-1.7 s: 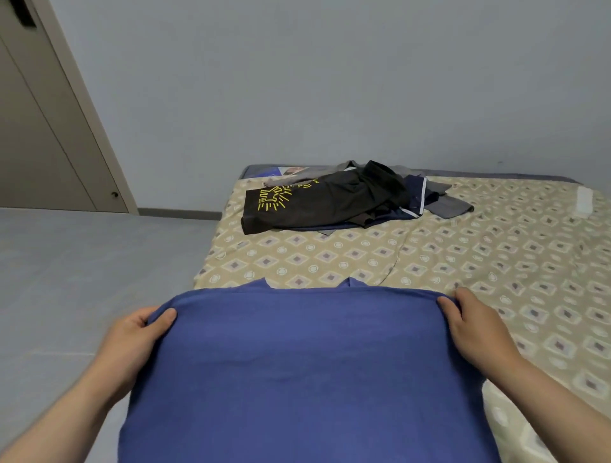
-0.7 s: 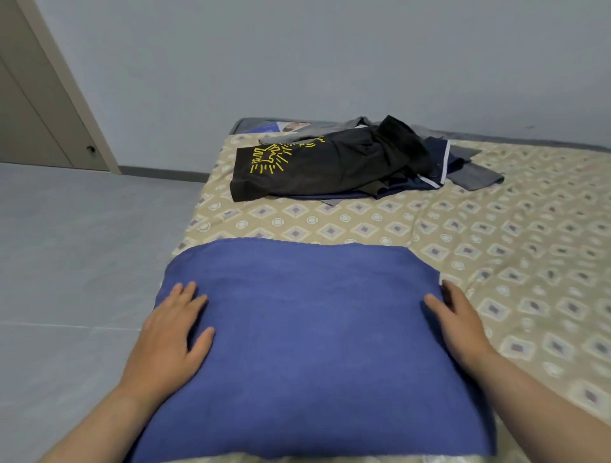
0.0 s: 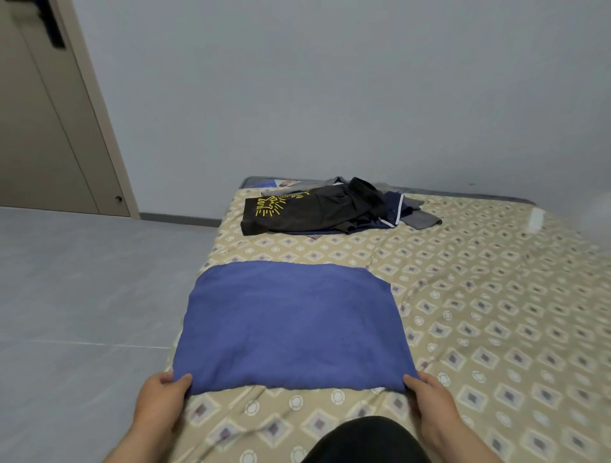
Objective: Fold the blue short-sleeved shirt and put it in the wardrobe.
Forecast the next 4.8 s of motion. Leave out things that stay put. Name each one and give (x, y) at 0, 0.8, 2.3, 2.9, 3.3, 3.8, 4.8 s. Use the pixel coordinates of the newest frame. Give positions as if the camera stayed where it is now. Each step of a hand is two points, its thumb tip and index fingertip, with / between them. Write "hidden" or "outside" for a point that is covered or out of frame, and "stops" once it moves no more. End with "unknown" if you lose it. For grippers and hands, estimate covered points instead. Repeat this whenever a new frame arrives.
blue short-sleeved shirt: (291, 327) (291, 329) (291, 330) (289, 361) (285, 329) (284, 312) (283, 300)
left hand: (191, 380)/(190, 391) (200, 383)/(192, 380) (124, 331)/(130, 315) (158, 281)/(163, 259) (191, 268)/(198, 257) (212, 267)/(214, 259) (206, 336)/(206, 333)
right hand: (402, 382)/(400, 377) (401, 387)/(404, 385) (447, 319)/(443, 306) (428, 281)/(416, 263) (378, 269)/(372, 258) (351, 259)/(351, 251) (350, 339)/(356, 348)

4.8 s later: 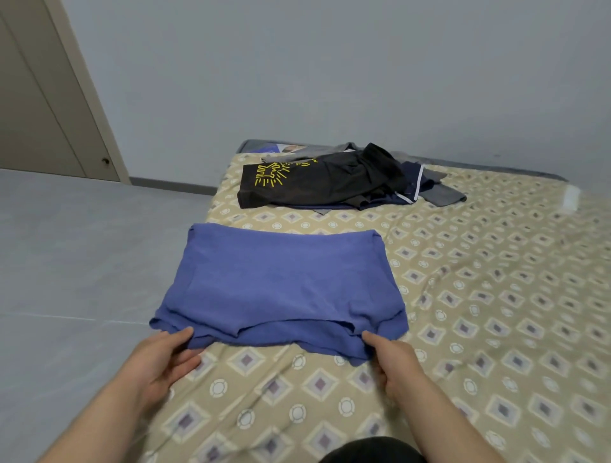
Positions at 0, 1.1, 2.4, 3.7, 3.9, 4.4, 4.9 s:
blue short-sleeved shirt: (284, 289) (279, 300) (243, 291) (254, 279) (238, 277) (231, 288) (223, 301)
left hand: (193, 330)/(193, 325) (253, 368)/(243, 328) (188, 299)/(193, 293) (266, 234)/(264, 233) (236, 219)/(232, 223) (198, 229)/(197, 237) (175, 306)/(168, 304)
right hand: (363, 337)/(370, 348) (387, 314)/(406, 324) (248, 316)/(242, 297) (222, 314)/(222, 306) (208, 306)/(228, 305) (170, 323)/(167, 311) (249, 279)/(244, 282)

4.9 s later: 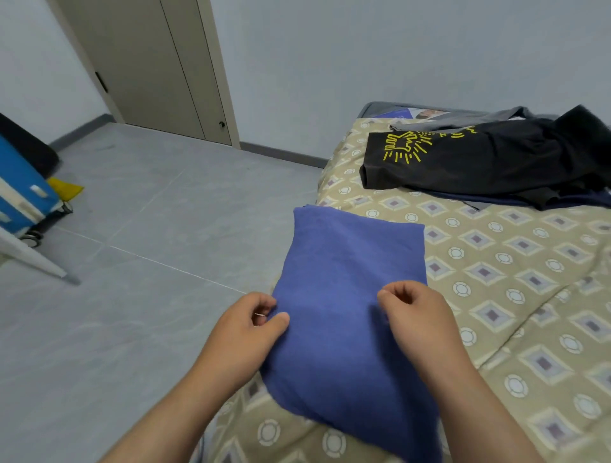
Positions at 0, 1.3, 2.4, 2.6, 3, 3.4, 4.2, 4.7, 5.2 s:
blue short-sleeved shirt: (348, 320) outside (334, 448) (336, 449) (334, 437) (338, 429) (332, 407) (330, 407) (334, 400)
left hand: (289, 315)/(280, 307) outside (264, 422)/(246, 429) (277, 413)/(248, 429) (284, 412)/(273, 411) (288, 372)/(276, 374) (278, 334)/(273, 341) (293, 394)/(278, 382) (287, 370)/(276, 377)
right hand: (385, 296)/(378, 299) outside (431, 444)/(426, 434) (435, 440)/(450, 456) (407, 396)/(432, 420) (414, 377)/(430, 405) (414, 341)/(421, 368) (404, 373)/(410, 388) (395, 374)/(402, 395)

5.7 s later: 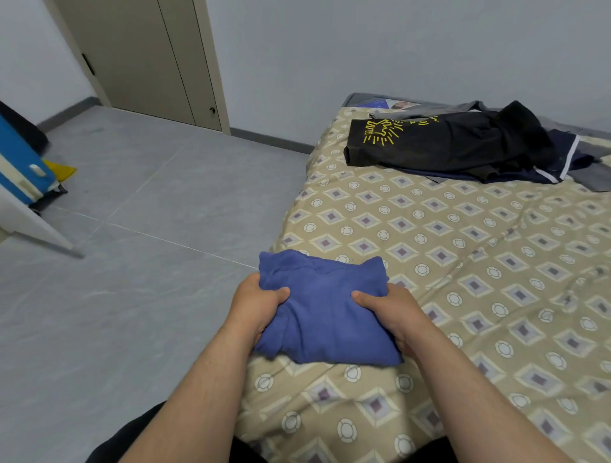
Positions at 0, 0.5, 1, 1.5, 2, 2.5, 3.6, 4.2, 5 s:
blue short-sleeved shirt: (325, 309) (318, 281) (261, 222) outside hidden hidden hidden hidden hidden
left hand: (286, 290)/(283, 278) (281, 258)/(278, 253) (224, 214)/(217, 213) outside unknown
right hand: (353, 295)/(355, 289) (346, 269)/(354, 259) (293, 206)/(303, 192) outside unknown

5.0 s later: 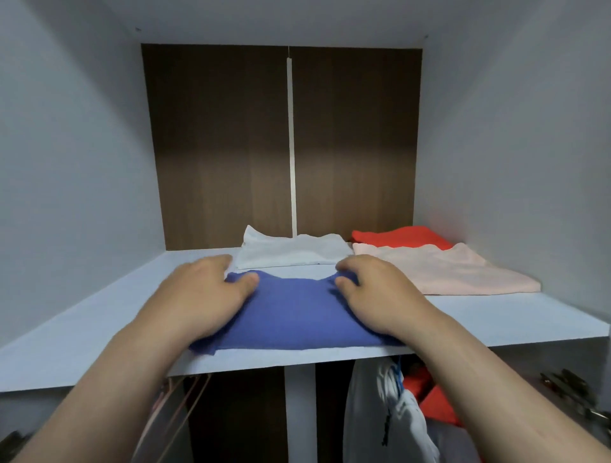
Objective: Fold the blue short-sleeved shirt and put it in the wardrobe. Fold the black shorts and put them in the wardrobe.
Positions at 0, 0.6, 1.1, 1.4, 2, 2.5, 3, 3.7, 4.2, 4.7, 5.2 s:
blue short-sleeved shirt: (294, 313) (296, 293) (295, 280) (296, 277) (297, 275) (296, 276) (296, 276) hidden hidden hidden hidden
left hand: (251, 269)/(231, 258) (288, 294)/(267, 290) (288, 280)/(270, 283) (289, 278)/(272, 284) (285, 271)/(268, 283) (309, 284)/(311, 276) (406, 343)/(404, 305) unknown
right hand: (338, 273)/(336, 267) (311, 288)/(320, 281) (314, 275)/(328, 292) (306, 284)/(314, 271) (315, 280)/(323, 272) (370, 308)/(373, 304) (532, 409)/(502, 351) unknown

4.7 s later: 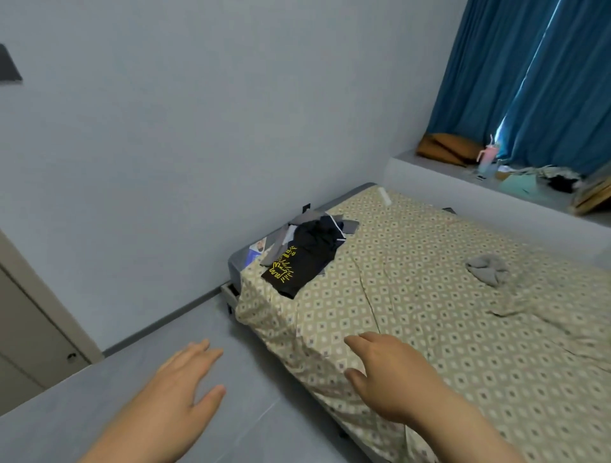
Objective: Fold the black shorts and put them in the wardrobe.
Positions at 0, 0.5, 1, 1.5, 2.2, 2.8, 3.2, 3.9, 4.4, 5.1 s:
black shorts with yellow print: (304, 256) (304, 256) (304, 256) (304, 256) (304, 256) (301, 260) (307, 261) (351, 302) (355, 327) (358, 328)
left hand: (228, 368)/(223, 325) (316, 279)/(306, 254) (299, 236)/(297, 224) (274, 219)/(271, 214) (289, 261)/(278, 258) (301, 277)/(292, 284) (301, 279)/(296, 277) (348, 322)/(343, 320) (346, 356)/(341, 349) (372, 337)/(369, 342)
right hand: (346, 363)/(346, 342) (383, 284)/(379, 271) (353, 236)/(353, 231) (324, 210)/(325, 210) (320, 242)/(321, 243) (314, 249)/(316, 245) (320, 251)/(327, 254) (359, 314)/(364, 310) (368, 314)/(360, 310) (365, 320)/(365, 316)

